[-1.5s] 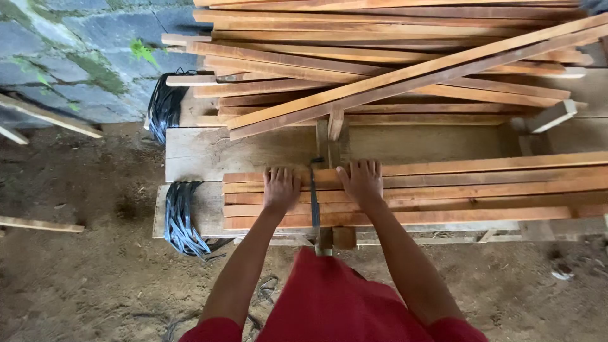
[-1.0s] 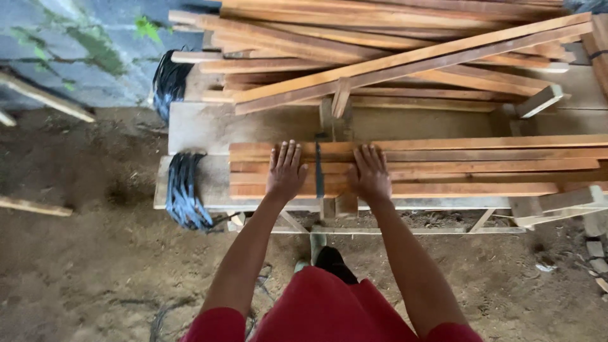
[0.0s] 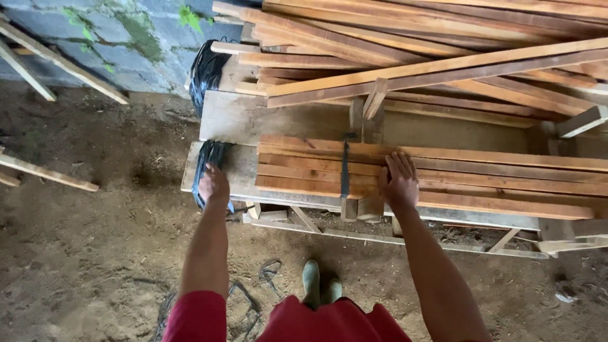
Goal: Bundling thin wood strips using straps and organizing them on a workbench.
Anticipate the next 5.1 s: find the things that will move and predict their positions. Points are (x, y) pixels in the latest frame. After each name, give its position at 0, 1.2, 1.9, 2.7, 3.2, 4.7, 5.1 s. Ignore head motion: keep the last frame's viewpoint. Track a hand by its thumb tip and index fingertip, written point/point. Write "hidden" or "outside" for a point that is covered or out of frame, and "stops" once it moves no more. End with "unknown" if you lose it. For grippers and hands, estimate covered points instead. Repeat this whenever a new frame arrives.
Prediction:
black tie strap: hidden (366, 171) (483, 170) (504, 173) (509, 176) (491, 162) (484, 161)
left hand: (224, 173)/(205, 163) (366, 185)/(361, 180) (434, 183)/(424, 163) (447, 204)/(454, 174) (473, 216)/(501, 199) (490, 212)/(521, 195) (490, 251)/(514, 242)
right hand: (385, 168)/(387, 156) (391, 162)/(387, 162) (468, 174)/(468, 171) (516, 168)/(519, 163) (522, 166)/(523, 165) (506, 161)/(500, 163) (498, 160)/(494, 166)

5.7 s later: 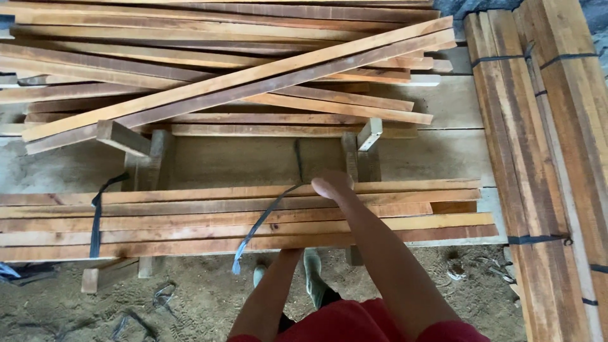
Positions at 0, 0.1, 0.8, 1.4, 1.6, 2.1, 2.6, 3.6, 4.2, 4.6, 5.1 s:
black tie strap: (300, 184) (300, 185) (297, 196) (331, 234) (336, 238) (346, 241) (347, 204) (338, 214) (338, 216) (337, 214) (339, 221)
left hand: (319, 235)/(320, 235) (324, 233)/(325, 234) (328, 250)/(329, 243) (327, 272)/(324, 272) (325, 274)/(325, 272) (338, 278)/(343, 276) (351, 265)/(349, 263) (339, 203)/(338, 206) (345, 189)/(327, 202) (341, 189)/(328, 195) (351, 196)/(332, 210)
right hand: (321, 183)/(322, 190) (319, 183)/(321, 190) (303, 205)/(299, 183) (330, 234)/(329, 230) (337, 238)/(336, 235) (360, 230)/(359, 225) (356, 212)/(361, 216) (338, 180)/(337, 174) (344, 184)/(344, 178) (342, 188)/(340, 182) (346, 185)/(344, 185)

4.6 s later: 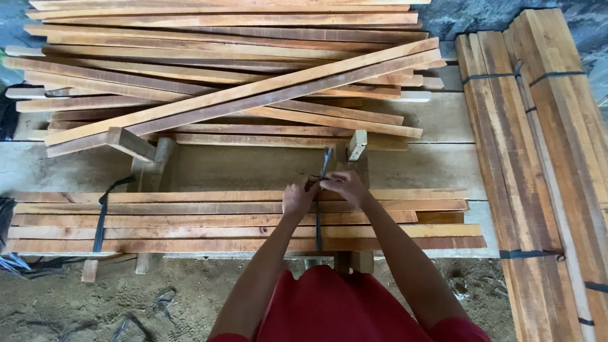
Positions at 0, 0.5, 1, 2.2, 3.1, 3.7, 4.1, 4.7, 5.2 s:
black tie strap: (318, 207) (320, 213) (319, 214) (318, 208) (318, 213) (315, 222) (315, 220) (319, 225) (317, 219)
left hand: (324, 184)/(313, 190) (331, 189)/(314, 203) (322, 189)/(316, 192) (303, 187)/(299, 195) (306, 191)/(305, 198) (307, 200)/(313, 206) (304, 194)/(311, 195) (310, 203)/(315, 199) (307, 192)/(315, 202)
right hand: (321, 181)/(322, 177) (328, 180)/(326, 180) (336, 196)/(328, 188) (333, 187)/(334, 181) (320, 152)/(317, 162) (305, 173)/(309, 180) (307, 157)/(307, 168) (305, 164)/(308, 173) (304, 161)/(307, 173)

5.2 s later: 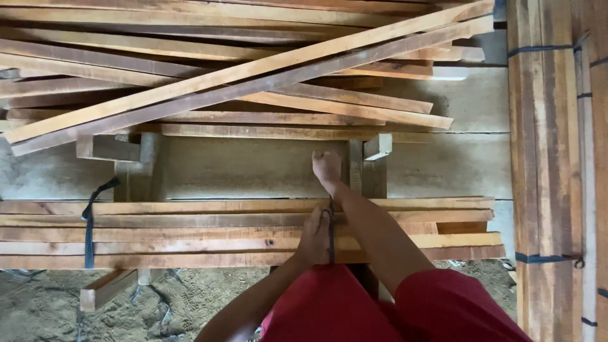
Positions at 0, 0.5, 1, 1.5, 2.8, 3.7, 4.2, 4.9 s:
left hand: (323, 207)/(332, 219) (323, 188)/(326, 193) (320, 159)/(321, 161) (331, 187)/(322, 179) (343, 199)/(338, 190) (336, 199)/(334, 194) (336, 199)/(333, 193) (337, 199)/(332, 189)
right hand: (315, 152)/(318, 165) (358, 155)/(354, 165) (344, 225)/(335, 210) (342, 221)/(334, 206) (326, 171)/(325, 164) (340, 206)/(337, 193) (338, 205)/(335, 191) (340, 201)/(351, 214)

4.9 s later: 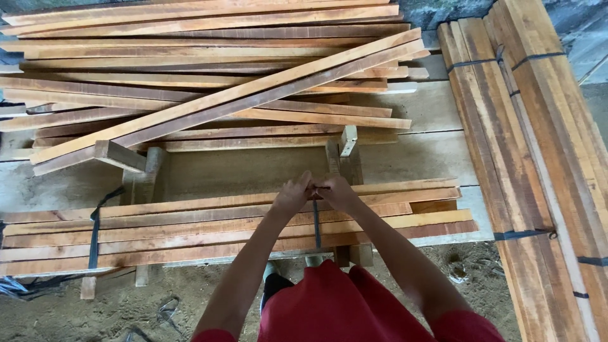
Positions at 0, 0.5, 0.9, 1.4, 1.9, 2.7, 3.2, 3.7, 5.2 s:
black tie strap: (316, 219) (315, 218) (315, 217) (315, 217) (313, 213) (313, 215) (315, 218) (316, 217) (275, 247)
left hand: (314, 192)/(310, 184) (310, 192)/(307, 180) (313, 193)/(304, 184) (305, 197)/(311, 183) (304, 194)/(305, 175) (319, 195)/(308, 187) (314, 192)/(307, 193) (314, 196)/(309, 198) (232, 226)/(229, 202)
right hand: (314, 186)/(325, 198) (313, 186)/(314, 189) (315, 181)/(325, 192) (318, 186)/(316, 191) (314, 183)/(319, 189) (315, 184)/(315, 186) (320, 183)/(318, 183) (299, 174)/(309, 174) (269, 223)/(281, 198)

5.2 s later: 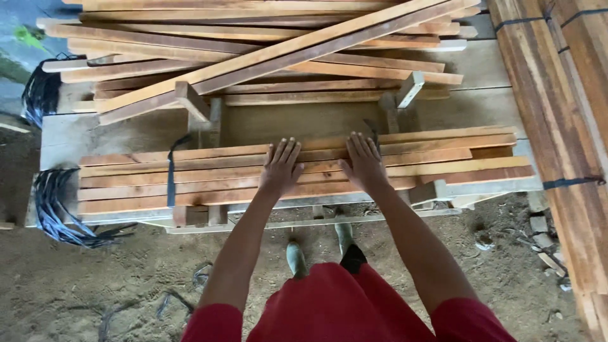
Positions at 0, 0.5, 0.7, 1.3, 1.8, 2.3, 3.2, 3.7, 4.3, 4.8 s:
bundle of thin wood strips: (304, 171) (304, 171) (304, 171) (298, 165) (306, 132) (301, 130) (297, 121) (299, 119) (302, 121) (295, 119)
black tie strap: (376, 144) (376, 144) (376, 144) (376, 153) hidden hidden hidden hidden (381, 111) hidden
left hand: (304, 164)/(300, 142) (259, 197)/(276, 174) (255, 196)/(277, 173) (247, 189)/(274, 159) (248, 142)/(256, 121) (247, 144)/(245, 118) (248, 137)/(247, 107) (246, 134)/(246, 107) (293, 135)/(297, 103) (229, 136)/(232, 104)
right hand: (339, 162)/(349, 138) (356, 188)/(344, 160) (360, 191)/(344, 160) (358, 177)/(339, 147) (359, 141)/(358, 117) (354, 140)/(359, 118) (357, 129)/(349, 93) (358, 124)/(352, 94) (319, 130)/(309, 102) (355, 126)/(351, 97)

